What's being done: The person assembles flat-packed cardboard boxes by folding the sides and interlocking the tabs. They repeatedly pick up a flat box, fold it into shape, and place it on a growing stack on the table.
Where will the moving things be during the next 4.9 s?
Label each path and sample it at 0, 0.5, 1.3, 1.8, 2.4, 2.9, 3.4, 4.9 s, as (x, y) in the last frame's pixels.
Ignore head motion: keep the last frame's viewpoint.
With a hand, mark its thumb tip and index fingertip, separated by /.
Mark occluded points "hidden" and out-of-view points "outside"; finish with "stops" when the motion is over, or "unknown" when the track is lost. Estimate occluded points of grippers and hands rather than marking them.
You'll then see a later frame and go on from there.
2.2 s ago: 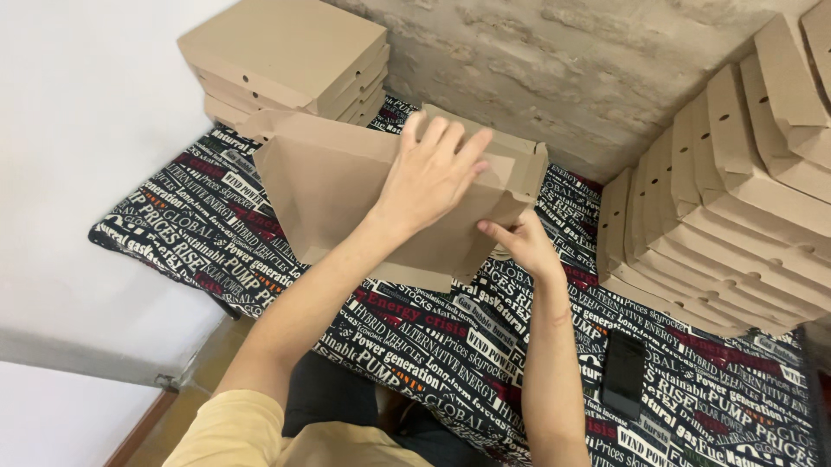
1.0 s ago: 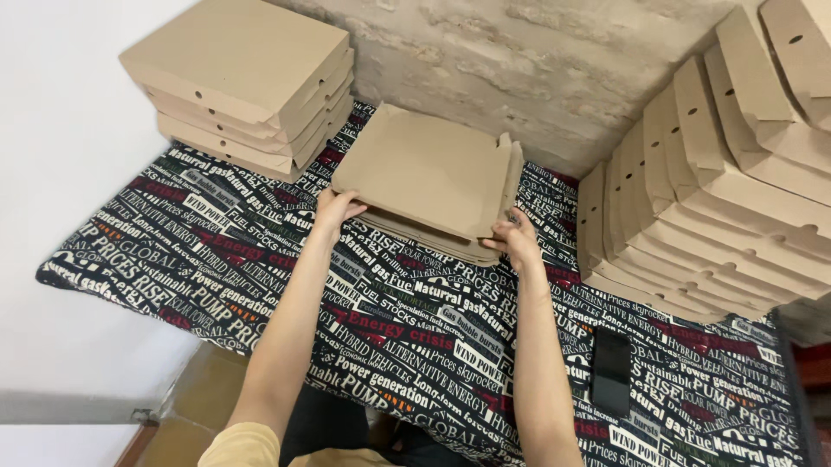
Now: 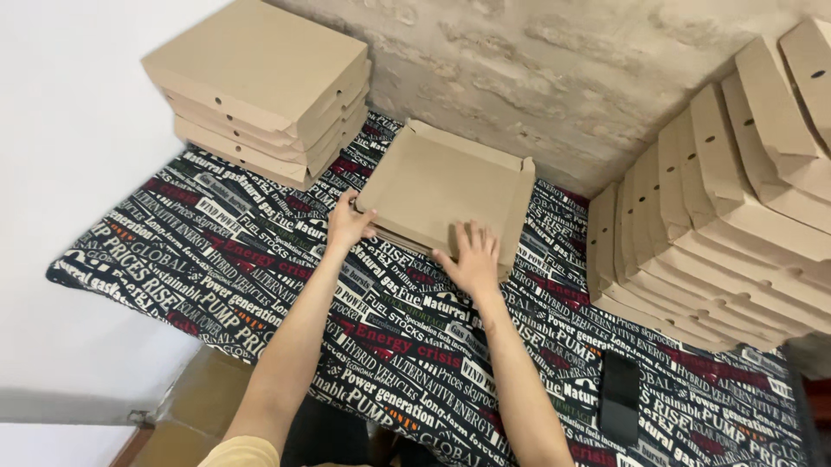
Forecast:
unfolded cardboard box tray: (448, 188) (460, 205) stops
cardboard pizza box lid: (256, 62) (256, 62) (254, 68) (162, 200) (143, 178) (269, 144) (376, 226) (395, 235)
left hand: (372, 212)/(358, 198) (304, 185)/(302, 183) (247, 105)/(228, 115) (157, 279)/(134, 276) (129, 188)/(102, 189) (347, 164)/(317, 138) (467, 270)/(451, 265) (294, 175)/(297, 180)
right hand: (439, 253)/(459, 233) (410, 268)/(410, 247) (390, 277)/(384, 267) (393, 271)/(389, 262) (392, 272)/(388, 259) (395, 262)/(427, 221) (496, 232)/(507, 214) (518, 239)/(527, 211)

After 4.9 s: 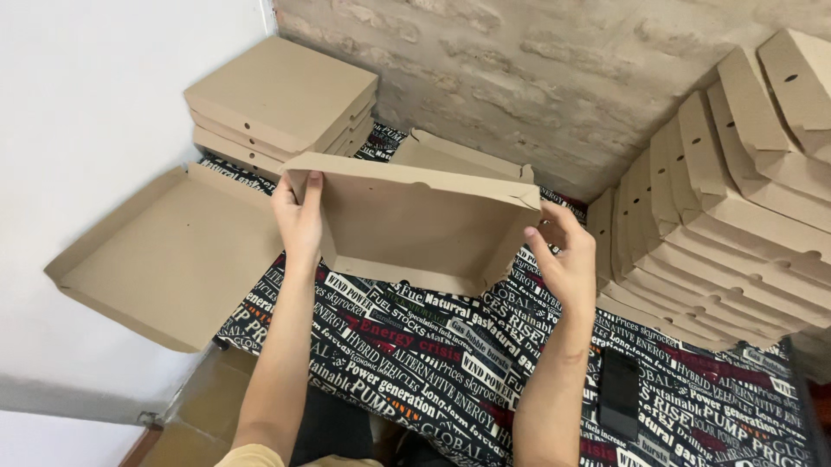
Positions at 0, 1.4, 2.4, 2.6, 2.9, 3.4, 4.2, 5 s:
cardboard pizza box lid: (413, 227) (396, 233) (390, 239) (378, 237) (370, 235) (397, 234) (394, 226) (382, 223)
left hand: (319, 171)/(322, 176) (479, 241)/(491, 223) (306, 189)/(243, 182) (422, 227)/(434, 203) (474, 238)/(480, 223) (414, 188)/(437, 181) (314, 180)/(248, 137) (467, 225)/(482, 208)
right hand: (528, 231)/(536, 205) (522, 232)/(518, 230) (482, 240)/(487, 229) (480, 231)/(489, 227) (491, 231)/(489, 227) (492, 251)/(503, 213) (493, 230)/(499, 206) (508, 223)/(508, 214)

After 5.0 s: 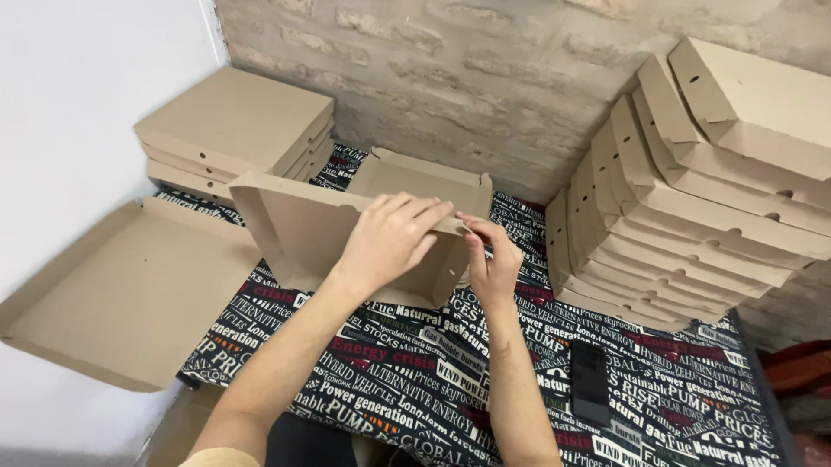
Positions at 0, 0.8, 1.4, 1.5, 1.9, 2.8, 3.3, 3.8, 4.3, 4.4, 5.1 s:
cardboard pizza box lid: (340, 243) (361, 236) (409, 218) (404, 228) (407, 218) (399, 212) (384, 242) stops
cardboard pizza box base: (132, 292) (132, 292) (132, 292) (132, 292) (132, 292) (132, 292) (123, 303) (123, 277) (248, 261) (282, 268) (297, 259)
left hand: (428, 238)/(440, 220) (353, 141)/(351, 95) (325, 239)/(326, 238) (330, 244)/(322, 240) (338, 239)/(331, 235) (319, 257)/(307, 260) (133, 321)/(79, 322) (77, 314)/(32, 302) (297, 193)/(320, 188) (332, 208)/(352, 209) (400, 243)/(397, 232)
right hand: (465, 232)/(465, 223) (459, 230)/(460, 234) (487, 236)/(487, 239) (485, 239)/(487, 242) (482, 246)/(494, 234) (455, 248)/(464, 232) (372, 313)/(364, 296) (372, 310)/(361, 294) (428, 249)/(428, 218) (438, 250)/(439, 213) (428, 231)/(423, 226)

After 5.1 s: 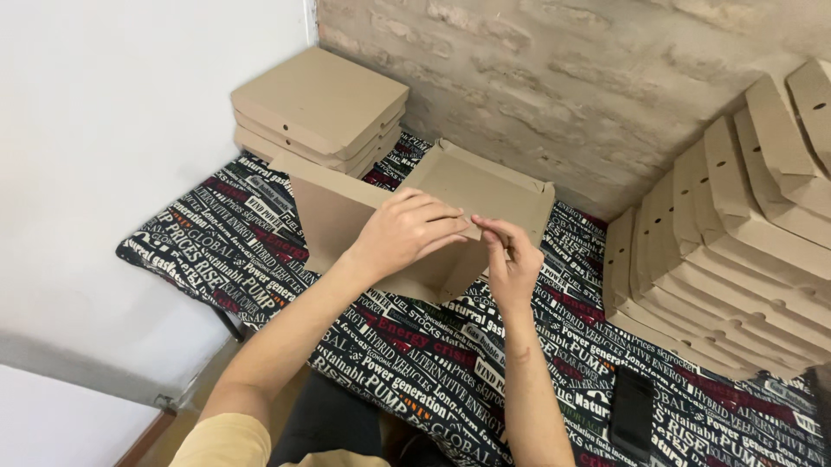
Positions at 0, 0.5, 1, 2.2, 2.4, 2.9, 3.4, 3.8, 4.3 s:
cardboard pizza box base: (377, 233) (383, 224) (406, 217) (472, 211) (471, 212) (469, 210) (474, 217) stops
cardboard pizza box lid: (319, 99) (319, 99) (319, 99) (319, 99) (319, 99) (319, 99) (315, 95) (326, 114) (235, 201)
left hand: (457, 237)/(456, 225) (483, 188)/(457, 188) (365, 190)/(346, 157) (402, 228)/(390, 217) (402, 232)/(391, 220) (391, 211)/(380, 207) (323, 126)/(288, 141) (321, 151)/(300, 160) (218, 261)/(198, 268)
right hand: (488, 229)/(484, 223) (492, 229)/(482, 231) (480, 236)/(479, 234) (521, 264)/(532, 251) (504, 265)/(518, 250) (445, 271)/(461, 247) (406, 287)/(407, 271) (416, 283)/(414, 270) (418, 276)/(418, 265)

